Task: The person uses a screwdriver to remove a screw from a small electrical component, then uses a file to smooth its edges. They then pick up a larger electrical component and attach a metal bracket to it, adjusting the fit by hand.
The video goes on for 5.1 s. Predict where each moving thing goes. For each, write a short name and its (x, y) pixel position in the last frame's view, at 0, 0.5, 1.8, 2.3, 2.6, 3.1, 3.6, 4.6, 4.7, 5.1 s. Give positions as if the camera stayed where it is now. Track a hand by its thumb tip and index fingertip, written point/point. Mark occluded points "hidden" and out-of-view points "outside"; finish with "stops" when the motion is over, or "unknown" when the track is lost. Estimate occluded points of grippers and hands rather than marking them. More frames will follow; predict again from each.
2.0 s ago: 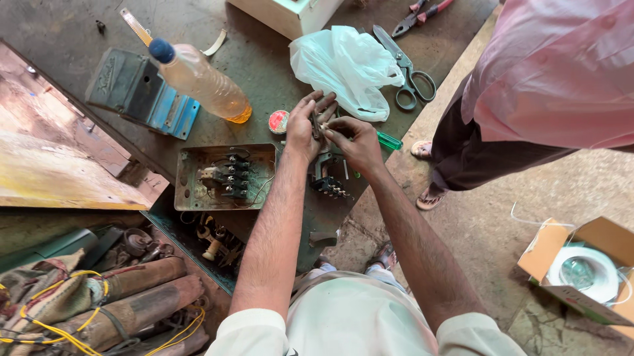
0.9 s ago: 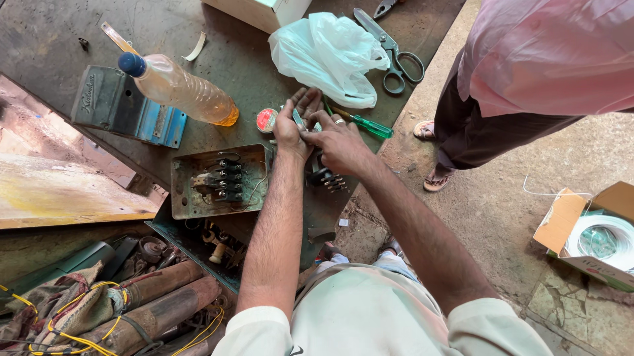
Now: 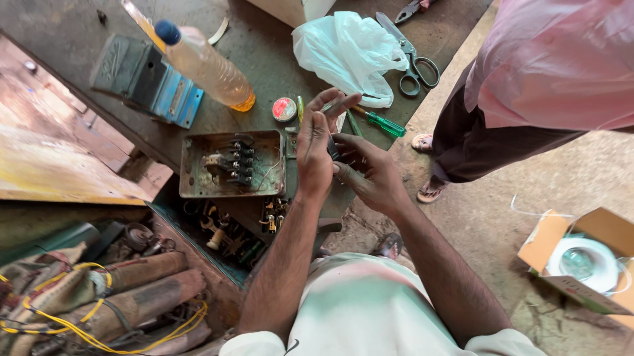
black contact block assembly: (338, 163) (339, 163) (319, 202) (324, 210) (315, 196) (280, 207) (270, 222) (270, 255) (273, 251) (294, 243)
dark metal lever bar: (332, 149) (388, 177) (356, 217) (361, 213) (352, 210) (310, 215) (304, 218) (311, 247) (313, 249) (326, 262)
small white pin: hidden hidden (339, 158) (339, 158) (339, 158) (339, 158) (331, 179) (310, 229) (313, 233) (324, 246)
left hand: (316, 114)/(338, 93) (316, 185)/(332, 153) (312, 219)/(325, 172) (318, 227)/(327, 178) (314, 221)/(319, 181) (302, 221)/(296, 198) (295, 220)/(286, 208) (290, 263)/(290, 226) (292, 254)/(294, 224) (311, 244)/(314, 227)
right hand: (334, 170)/(337, 137) (387, 183)/(382, 168) (351, 227)/(340, 204) (351, 214)/(345, 189) (342, 212)/(337, 190) (364, 153)/(363, 137) (348, 149)/(358, 132) (324, 225)/(317, 213) (324, 227)/(316, 216) (330, 244)/(333, 236)

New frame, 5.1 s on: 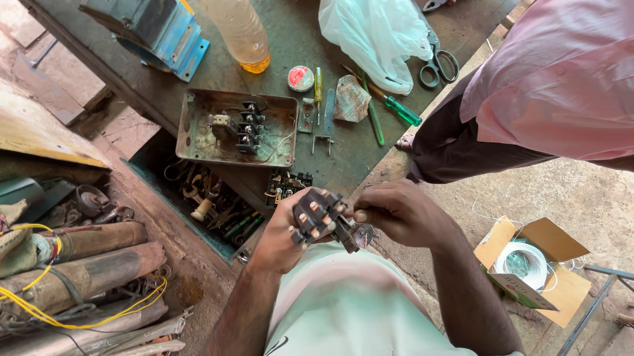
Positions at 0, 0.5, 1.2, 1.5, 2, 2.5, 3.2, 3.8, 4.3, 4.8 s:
black contact block assembly: (316, 215) (320, 211) (333, 197) (334, 191) (337, 179) (328, 179) (322, 179) (341, 195) (339, 196) (316, 191)
dark metal lever bar: (346, 237) (348, 238) (334, 243) (333, 238) (337, 224) (327, 225) (344, 205) (369, 219) (369, 219) hidden
left hand: (332, 218)/(334, 202) (335, 220)/(339, 199) (329, 243)/(327, 168) (334, 239)/(321, 159) (315, 195)/(327, 153) (312, 191)/(330, 155) (324, 184)/(325, 148) (343, 210)/(344, 175) (344, 212)/(344, 176) (318, 202)/(316, 166)
right hand: (355, 220)/(356, 212) (357, 221)/(353, 214) (348, 235)/(356, 231) (348, 222)/(358, 238) (357, 211)/(342, 219) (346, 218)/(344, 215) (369, 185)/(353, 194) (334, 235)/(354, 193) (341, 229)/(355, 196) (352, 244)/(372, 181)

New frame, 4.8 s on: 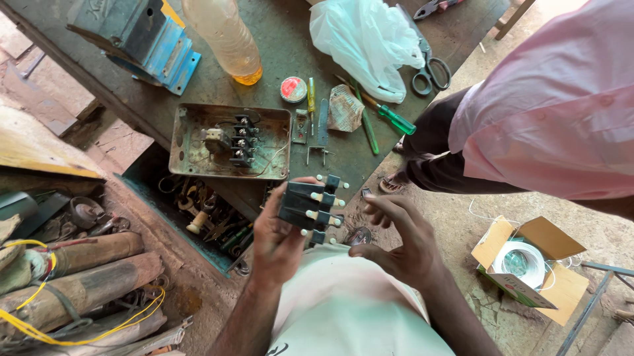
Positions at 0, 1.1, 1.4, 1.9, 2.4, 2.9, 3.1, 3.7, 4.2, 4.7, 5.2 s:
black contact block assembly: (311, 208) (277, 203) (269, 200) (254, 198) (278, 183) (308, 178) (305, 180) (305, 184) (318, 188) (309, 185) (275, 190)
dark metal lever bar: hidden hidden (293, 216) (280, 212) hidden hidden hidden hidden hidden hidden hidden
U-shaped metal bracket with prongs: (316, 150) (316, 150) (316, 150) (310, 150) (346, 185) (356, 203) (358, 208) (353, 223) (330, 228) (324, 224) (298, 223)
left hand: (314, 219)/(310, 181) (267, 213)/(274, 179) (263, 207)/(260, 173) (263, 213)/(251, 182) (280, 209)/(265, 182) (303, 206)/(294, 163) (300, 211)/(291, 165) (298, 220)/(289, 167) (303, 224)/(303, 171) (317, 232)/(295, 168) (292, 234)/(261, 169)
right hand: (349, 259)/(368, 197) (314, 250)/(316, 237) (319, 239)/(319, 234) (312, 157)/(316, 144) (348, 176)/(349, 170) (364, 210)/(371, 200) (369, 211)/(378, 205) (361, 231)/(366, 226) (344, 233)/(338, 230) (337, 237)/(328, 228) (357, 205)/(357, 190)

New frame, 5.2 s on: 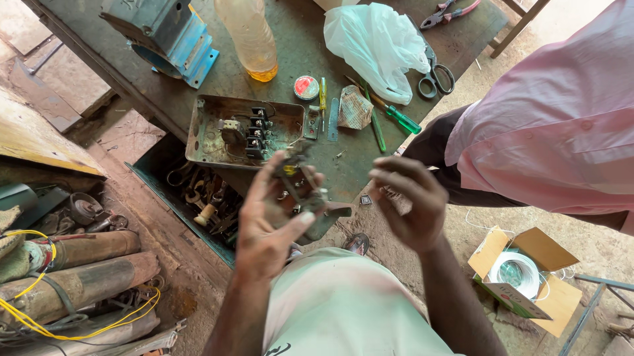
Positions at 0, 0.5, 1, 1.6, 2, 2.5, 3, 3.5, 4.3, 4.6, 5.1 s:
black contact block assembly: (294, 173) (203, 188) (222, 196) (263, 178) (295, 174) (307, 176) (306, 172) (305, 168) (307, 167) (309, 168) (294, 158)
U-shaped metal bracket with prongs: (315, 205) (235, 209) (244, 219) (276, 203) hidden hidden hidden hidden (324, 196) (325, 197) (317, 183)
small bent metal plate: (312, 123) (312, 123) (312, 123) (348, 168) (314, 187) (316, 185) (317, 183) (318, 181) (314, 182) (315, 183) (305, 171)
left hand: (309, 214)/(281, 153) (230, 228)/(189, 175) (245, 234)/(207, 182) (283, 214)/(243, 162) (318, 215)/(283, 160) (337, 217)/(307, 166) (325, 214)/(301, 165) (330, 207)/(300, 158) (326, 209)/(301, 156) (327, 210)/(302, 156) (305, 202)/(281, 147)
right hand: (370, 190)/(372, 176) (376, 180)/(377, 167) (314, 116)/(319, 99) (351, 150)/(357, 145) (303, 196)/(316, 172) (300, 195)/(320, 164) (300, 200)/(316, 171) (317, 201)/(332, 181) (337, 187)/(325, 175) (338, 185)/(325, 174) (317, 207)/(329, 162)

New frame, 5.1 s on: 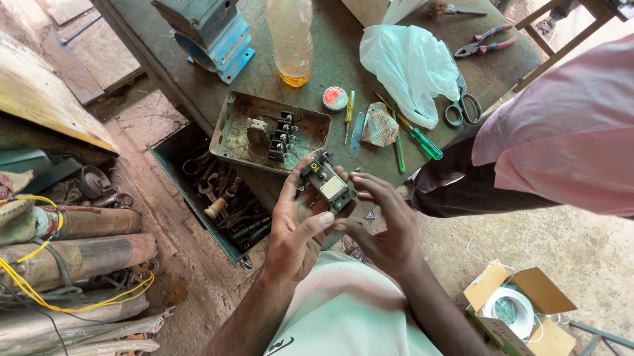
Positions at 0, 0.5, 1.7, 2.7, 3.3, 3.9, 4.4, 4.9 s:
black contact block assembly: (320, 170) (328, 177) (335, 240) (331, 242) (330, 241) (328, 240) (329, 235) (326, 224)
U-shaped metal bracket with prongs: (343, 200) (354, 200) (371, 245) (363, 244) (364, 244) (365, 243) (364, 238) (366, 228)
small bent metal plate: (331, 185) (342, 185) (355, 240) (347, 240) (347, 239) (347, 239) (346, 232) (351, 226)
left hand: (326, 215)/(307, 156) (323, 228)/(309, 161) (351, 265)/(361, 218) (343, 264)/(352, 223) (343, 262)/(349, 223) (344, 261)/(351, 224) (344, 251)/(351, 218) (351, 255)/(358, 215)
right hand: (337, 221)/(355, 179) (341, 212)/(356, 173) (363, 265)/(367, 221) (358, 273)/(368, 216) (358, 274)/(371, 216) (360, 271)/(371, 212) (356, 262)/(372, 212) (364, 252)/(373, 207)

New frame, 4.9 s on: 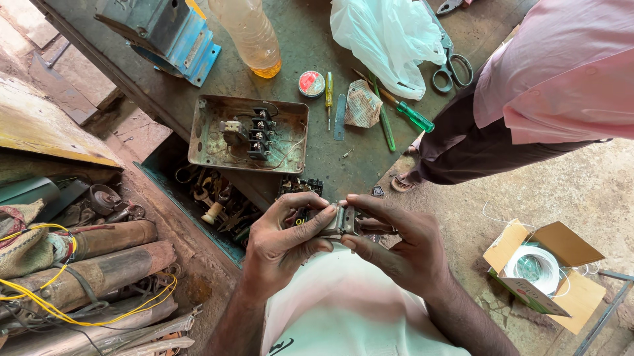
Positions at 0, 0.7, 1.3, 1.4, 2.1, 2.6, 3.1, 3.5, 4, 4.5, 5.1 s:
black contact block assembly: (305, 222) (305, 208) (302, 207) (303, 205) (308, 224) (307, 231) (305, 250) (307, 260) (307, 262) (308, 264) (304, 259)
dark metal lever bar: hidden hidden hidden hidden (343, 238) (349, 249) (348, 254) (352, 270) (352, 266) (352, 276) (346, 263)
U-shaped metal bracket with prongs: (348, 221) (343, 212) (338, 208) (338, 205) (329, 211) (328, 218) (321, 211) (327, 218) (326, 217) (331, 222) (328, 223)
small bent metal plate: (332, 221) (325, 209) (323, 208) (323, 205) (320, 214) (318, 221) hidden hidden hidden hidden hidden
left hand: (335, 251)/(335, 209) (329, 234)/(327, 200) (327, 233)/(322, 198) (328, 231)/(323, 196) (324, 236)/(318, 201) (319, 237)/(314, 211) (300, 236)/(300, 210) (301, 242)/(306, 217) (300, 241)/(304, 219) (305, 241)/(312, 225) (299, 242)/(316, 221)
right hand: (349, 245)/(353, 197) (341, 240)/(346, 188) (349, 233)/(347, 184) (353, 232)/(345, 182) (355, 227)/(342, 186) (341, 276)/(335, 196) (328, 264)/(351, 229) (336, 256)/(342, 221) (327, 261)/(328, 255) (334, 268)/(329, 258) (327, 260)/(326, 257)

